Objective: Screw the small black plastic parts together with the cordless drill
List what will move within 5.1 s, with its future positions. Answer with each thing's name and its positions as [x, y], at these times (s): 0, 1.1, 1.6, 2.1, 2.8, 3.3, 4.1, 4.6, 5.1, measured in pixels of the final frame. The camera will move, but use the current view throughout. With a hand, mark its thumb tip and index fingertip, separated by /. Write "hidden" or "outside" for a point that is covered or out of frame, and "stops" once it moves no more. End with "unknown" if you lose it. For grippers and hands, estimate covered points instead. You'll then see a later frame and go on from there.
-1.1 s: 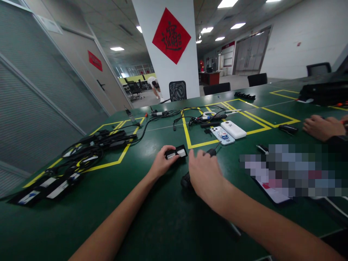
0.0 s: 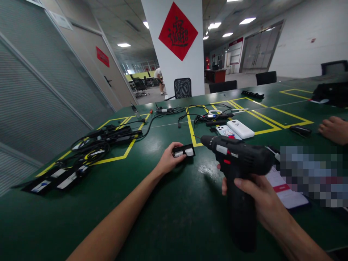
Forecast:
black and red cordless drill: [239, 170] [240, 176] [242, 175] [239, 175] [231, 175] [222, 170] [219, 171] [223, 171] [223, 169]
right hand: [233, 177]/[224, 170] [236, 190]/[233, 205] [238, 194]/[239, 213] [235, 193]/[236, 216] [224, 195]/[231, 213] [221, 191]/[216, 185] [217, 196]/[209, 183] [220, 194]/[216, 188] [219, 193]/[215, 187]

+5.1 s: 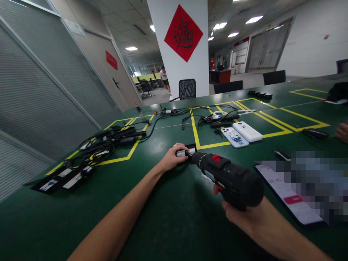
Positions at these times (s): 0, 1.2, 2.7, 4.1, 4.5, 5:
right hand: [225, 203]/[220, 196] [224, 205]/[221, 202] [225, 205]/[221, 200] [225, 205]/[221, 202] stops

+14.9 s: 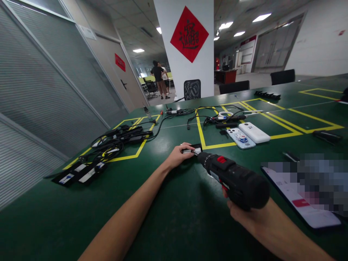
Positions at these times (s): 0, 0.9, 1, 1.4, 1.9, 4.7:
right hand: [231, 203]/[226, 197] [231, 202]/[226, 196] [231, 202]/[225, 196] [231, 202]/[225, 198] [230, 202]/[221, 184] [242, 182]/[233, 200]

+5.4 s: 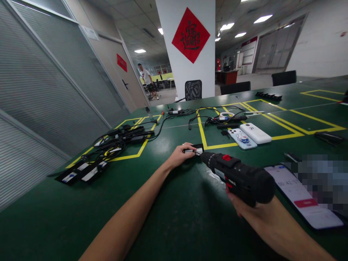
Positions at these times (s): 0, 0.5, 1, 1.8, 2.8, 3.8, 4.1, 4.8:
black and red cordless drill: [240, 179] [242, 178] [241, 181] [243, 178] [246, 184] [245, 181] [245, 181] [240, 184]
right hand: [233, 195]/[227, 178] [234, 194]/[227, 179] [233, 198]/[227, 185] [235, 194]/[230, 189] [237, 201]/[238, 204] [237, 201]/[247, 217] [238, 200]/[243, 211] [233, 200]/[228, 192]

